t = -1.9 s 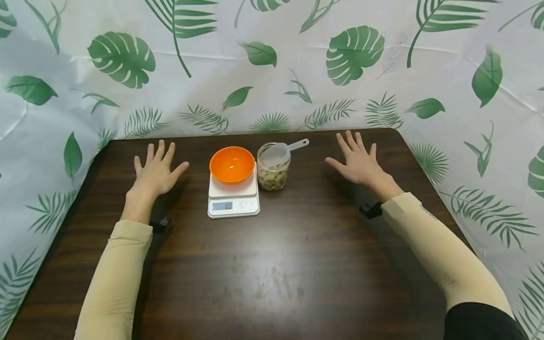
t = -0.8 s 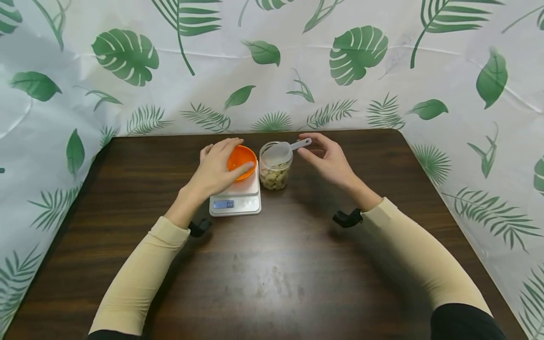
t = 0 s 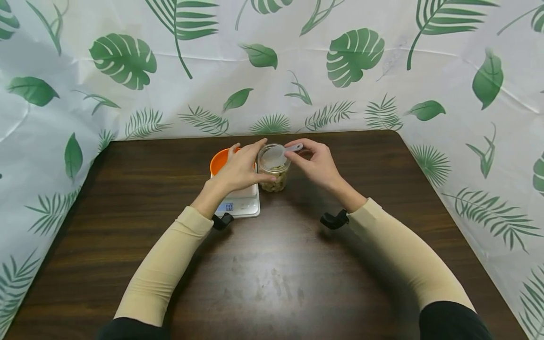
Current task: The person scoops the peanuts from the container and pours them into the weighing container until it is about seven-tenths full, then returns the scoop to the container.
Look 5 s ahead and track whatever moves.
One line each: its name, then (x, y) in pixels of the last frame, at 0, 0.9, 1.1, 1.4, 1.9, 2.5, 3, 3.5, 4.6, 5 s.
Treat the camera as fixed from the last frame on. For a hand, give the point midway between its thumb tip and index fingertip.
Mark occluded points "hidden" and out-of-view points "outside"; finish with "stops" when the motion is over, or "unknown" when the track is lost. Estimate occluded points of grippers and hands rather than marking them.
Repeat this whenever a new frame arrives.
translucent plastic scoop: (277, 155) (280, 151) (284, 150) (287, 149) (289, 150) (284, 155) (277, 157) (275, 156) (279, 151) (277, 151)
right hand: (295, 151) (299, 145) (302, 143) (304, 142) (304, 140) (298, 146) (291, 149) stops

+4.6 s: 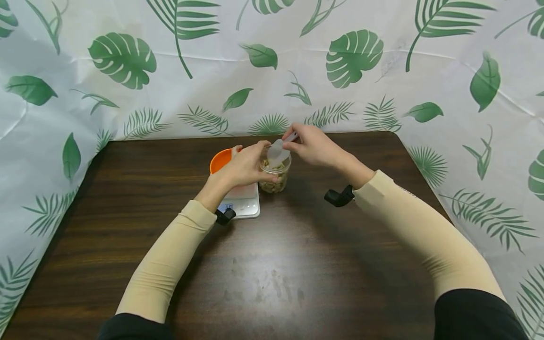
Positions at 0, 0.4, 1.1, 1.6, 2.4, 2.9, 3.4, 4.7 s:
translucent plastic scoop: (279, 151) (277, 151) (275, 156) (276, 155) (284, 149) (288, 148) (289, 147) (264, 146)
small scoopful of peanuts: hidden hidden hidden hidden (266, 158) (267, 154) (268, 152) (232, 168)
left hand: (284, 161) (284, 161) (284, 161) (283, 162) (283, 161) (283, 160) (274, 157) (240, 165)
right hand: (292, 145) (290, 148) (288, 149) (290, 148) (303, 144) (309, 145) (311, 144) (283, 140)

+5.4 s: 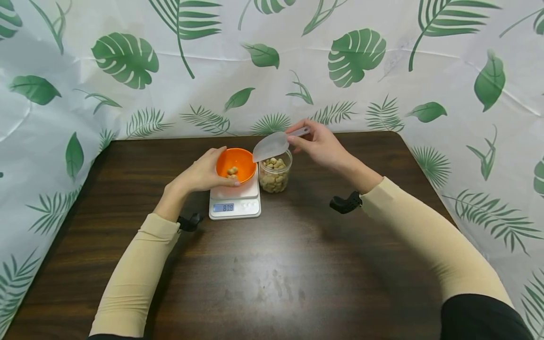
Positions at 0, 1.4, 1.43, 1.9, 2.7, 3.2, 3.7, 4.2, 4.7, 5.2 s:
translucent plastic scoop: (275, 144) (286, 149) (286, 149) (279, 154) (280, 154) (279, 154) (282, 155) (279, 153) stops
left hand: (242, 164) (281, 160) stops
right hand: (296, 137) (295, 143) (294, 144) (285, 148) (283, 146) (283, 148) (286, 150) stops

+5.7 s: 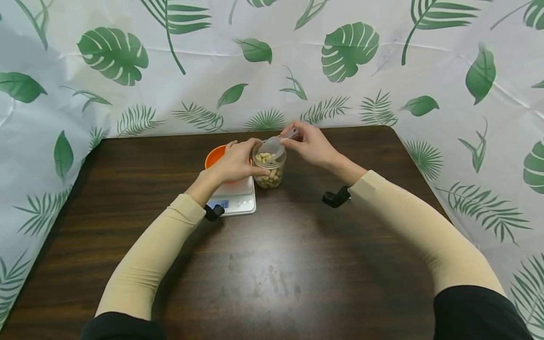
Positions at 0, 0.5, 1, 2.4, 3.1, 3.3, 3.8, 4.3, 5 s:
translucent plastic scoop: (274, 146) (272, 153) (273, 148) (280, 144) (282, 144) (282, 143) (276, 140) (261, 141) (258, 142)
large scoopful of peanuts: hidden hidden (265, 156) (267, 149) (267, 148) (267, 146) (261, 143) (246, 147) (235, 161)
left hand: (275, 157) (276, 157) (275, 157) (276, 158) (275, 156) (274, 155) (258, 157) (236, 160) (235, 162)
right hand: (289, 139) (286, 147) (289, 141) (305, 139) (307, 140) (308, 140) (302, 136) (285, 136) (279, 137)

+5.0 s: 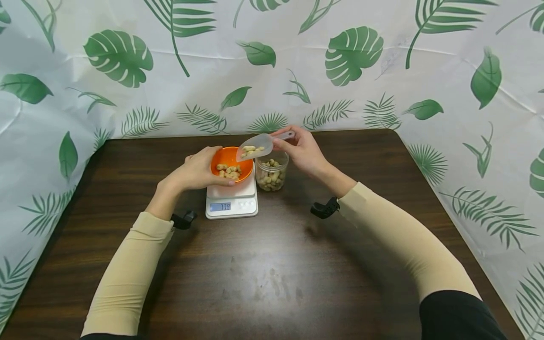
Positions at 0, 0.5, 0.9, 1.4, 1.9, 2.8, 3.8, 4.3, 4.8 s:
translucent plastic scoop: (261, 144) (260, 142) (268, 137) (278, 137) (282, 143) (277, 151) (270, 157) (270, 156) (275, 147)
left hand: (238, 164) (238, 165) (238, 164) (247, 158) (262, 158) (276, 159) stops
right hand: (282, 139) (280, 137) (289, 130) (300, 129) (300, 135) (287, 147) (279, 152) (283, 150) (294, 140)

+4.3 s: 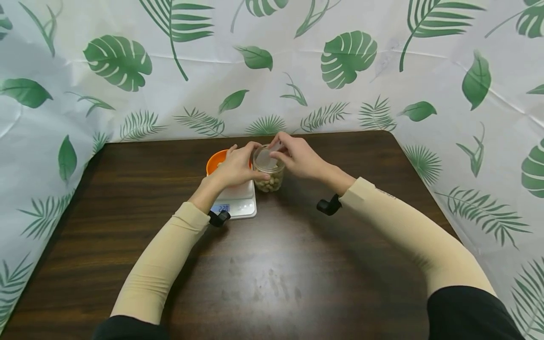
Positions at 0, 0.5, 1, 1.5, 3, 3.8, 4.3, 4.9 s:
translucent plastic scoop: (268, 158) (272, 149) (277, 148) (280, 148) (276, 142) (260, 143) (254, 145) (266, 135)
medium scoopful of peanuts: hidden (262, 158) (261, 156) (263, 155) (256, 146) (241, 151) (233, 165) (232, 170)
left hand: (276, 161) (274, 161) (274, 161) (274, 161) (255, 158) (241, 161) (237, 165) (237, 165)
right hand: (280, 151) (291, 141) (300, 140) (303, 142) (301, 136) (282, 137) (276, 138) (289, 127)

